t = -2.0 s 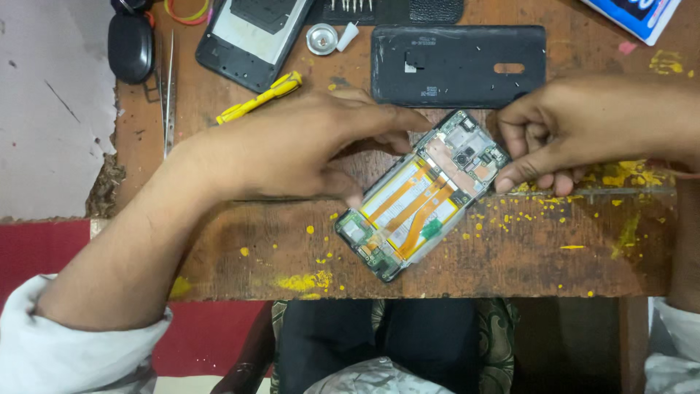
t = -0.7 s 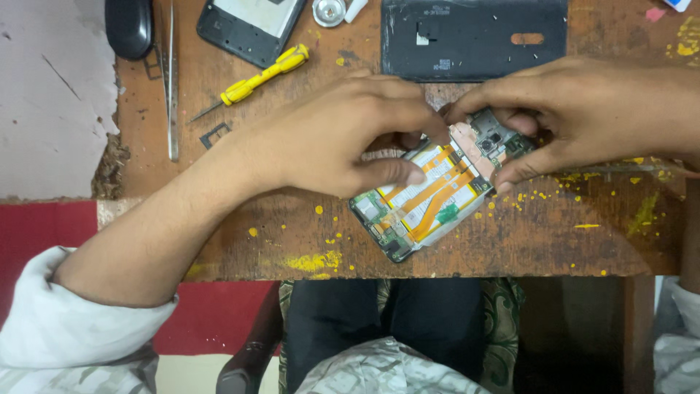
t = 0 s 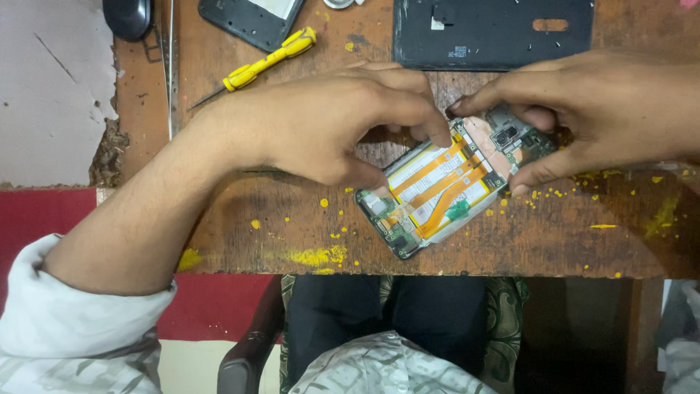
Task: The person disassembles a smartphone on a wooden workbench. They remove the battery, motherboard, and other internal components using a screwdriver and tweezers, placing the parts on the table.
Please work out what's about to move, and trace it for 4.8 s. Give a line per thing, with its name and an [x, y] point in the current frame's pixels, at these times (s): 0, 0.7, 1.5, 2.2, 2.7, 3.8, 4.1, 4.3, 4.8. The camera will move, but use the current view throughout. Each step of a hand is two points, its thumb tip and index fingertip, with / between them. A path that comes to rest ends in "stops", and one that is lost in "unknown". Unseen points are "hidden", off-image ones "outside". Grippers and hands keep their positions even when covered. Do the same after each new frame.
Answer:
opened smartphone chassis: [451, 182] [457, 180] [460, 180] [454, 177] [458, 177] [471, 203] [452, 169] [454, 171] [441, 171]
straight orange flex cable: [422, 173] [427, 169] [426, 170] [422, 168] [435, 163] hidden hidden [401, 144] [358, 114]
left hand: [377, 187]/[439, 141] [357, 186]/[370, 179] [359, 191]/[369, 169] [399, 212]/[450, 145] [416, 201]/[452, 143] [455, 149]/[455, 134] [453, 120]/[465, 92] [426, 87]/[423, 74] [363, 120]/[340, 89]
right hand: [529, 192]/[476, 112] [517, 197]/[458, 114] [525, 191]/[466, 113] [508, 189]/[462, 109] [512, 192]/[463, 105] [515, 184]/[466, 110] [513, 182]/[470, 99] [506, 186]/[447, 105] [499, 180]/[445, 102]

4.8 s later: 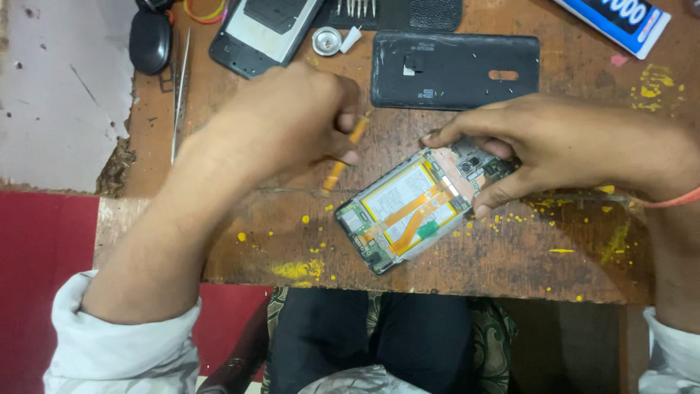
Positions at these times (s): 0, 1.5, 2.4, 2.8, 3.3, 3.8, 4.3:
straight orange flex cable: [347, 151] [299, 141] stops
left hand: [352, 156]/[332, 128] [399, 205]/[399, 194] [413, 210]/[441, 183] [410, 210]/[436, 180] [408, 222]/[435, 182] [405, 214]/[425, 183] [407, 220]/[435, 186]
right hand: [474, 212]/[426, 142] [483, 217]/[437, 143] [475, 216]/[500, 157] [473, 219]/[488, 160] [470, 217]/[486, 157] [470, 219]/[482, 160] [470, 222]/[443, 143]

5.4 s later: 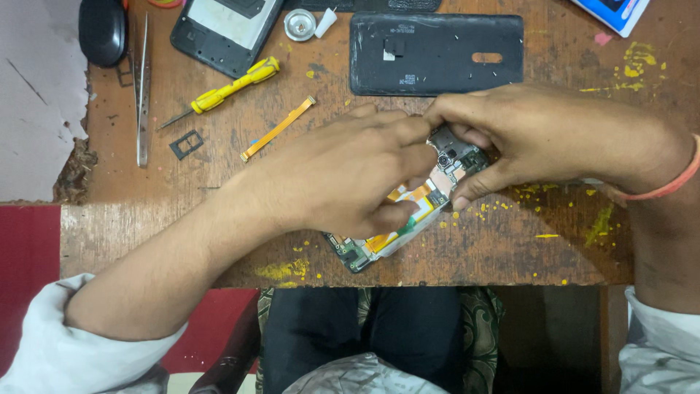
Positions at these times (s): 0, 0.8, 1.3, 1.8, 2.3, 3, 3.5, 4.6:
opened smartphone chassis: [409, 197] [409, 198] [406, 200] [399, 198] [394, 191] [402, 191] [392, 193] [399, 174]
left hand: [409, 212]/[419, 175] [406, 214]/[430, 181] [395, 226]/[419, 184] [393, 261]/[452, 204] [384, 251]/[416, 230] [386, 259]/[360, 255] [384, 223]/[369, 259] [395, 220]/[371, 197]
right hand: [456, 210]/[425, 133] [456, 211]/[424, 135] [458, 210]/[430, 132] [463, 201]/[418, 130] [461, 207]/[412, 127] [462, 209]/[412, 127] [451, 221]/[402, 156] [409, 210]/[402, 189]

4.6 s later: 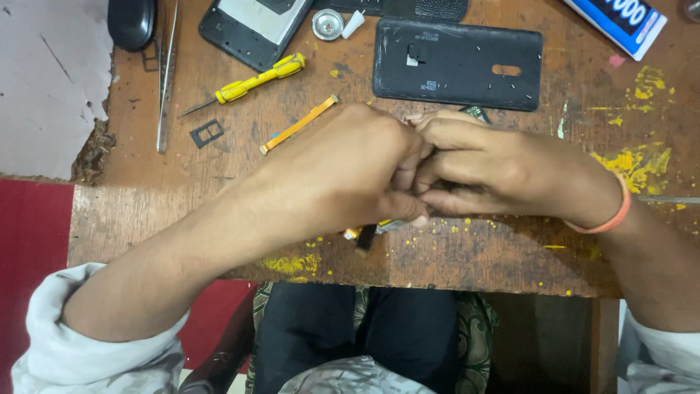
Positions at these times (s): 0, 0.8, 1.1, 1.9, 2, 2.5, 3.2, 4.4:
opened smartphone chassis: [421, 175] [414, 173] [420, 180] [415, 197] [405, 191] [406, 190] [404, 181] [406, 182]
white battery with yellow edges: hidden hidden [425, 173] [447, 147] [433, 126] [360, 102] [349, 107] [340, 111]
left hand: [415, 220]/[392, 196] [400, 203]/[388, 194] [408, 208]/[385, 191] [443, 177]/[396, 179] [419, 148]/[374, 148] [345, 69]/[309, 80] [321, 78]/[298, 83] [342, 284]/[340, 273]
right hand: [427, 211]/[422, 190] [425, 210]/[422, 191] [449, 218]/[434, 165] [459, 225]/[415, 141] [457, 225]/[418, 143] [458, 226]/[408, 138] [443, 157]/[430, 112] [444, 171]/[429, 122]

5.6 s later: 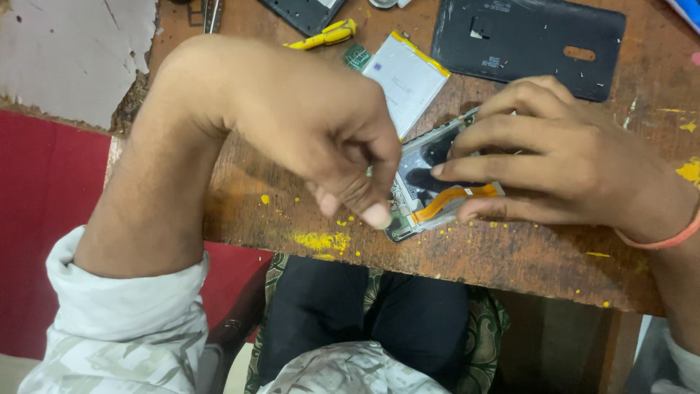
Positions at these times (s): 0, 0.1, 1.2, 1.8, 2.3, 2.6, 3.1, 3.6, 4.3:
opened smartphone chassis: [435, 164] [437, 163] [437, 166] [443, 163] [443, 160] [441, 167] [464, 164] [464, 199] [460, 200]
green phone motherboard: [523, 143] [523, 143] [523, 143] [523, 143] [523, 143] [523, 143] [523, 143] [523, 143] [528, 160]
left hand: [381, 227]/[361, 209] [396, 227]/[406, 206] [375, 207]/[403, 204] [393, 234]/[410, 215] [372, 231]/[394, 195] [401, 166]/[403, 155] [466, 163]/[498, 98] [455, 202]/[458, 158] [458, 181]/[478, 133]
right hand: [473, 222]/[448, 180] [473, 222]/[447, 184] [482, 215]/[453, 186] [462, 217]/[457, 190] [468, 236]/[413, 235] [512, 131]/[454, 144] [552, 62]/[567, 43] [543, 152]/[523, 106] [547, 203]/[508, 136]

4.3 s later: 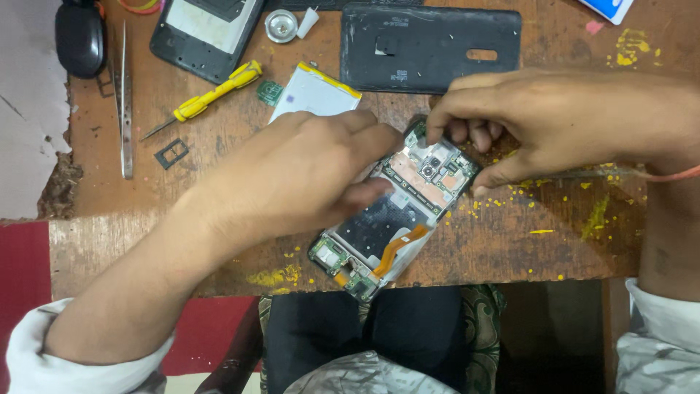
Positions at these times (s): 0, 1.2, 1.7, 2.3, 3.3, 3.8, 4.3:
green phone motherboard: [431, 167] [444, 169] [444, 172] [436, 164] [444, 149] [437, 148] [432, 152]
left hand: [380, 198]/[387, 149] [398, 189]/[404, 157] [412, 194]/[454, 144] [412, 168]/[445, 119] [426, 230]/[440, 222] [428, 231]/[437, 224] [442, 247]/[434, 221]
right hand: [478, 193]/[429, 138] [480, 186]/[451, 137] [486, 185]/[461, 159] [480, 198]/[475, 181] [459, 180]/[453, 184] [451, 182]/[447, 183] [443, 185]/[441, 175]

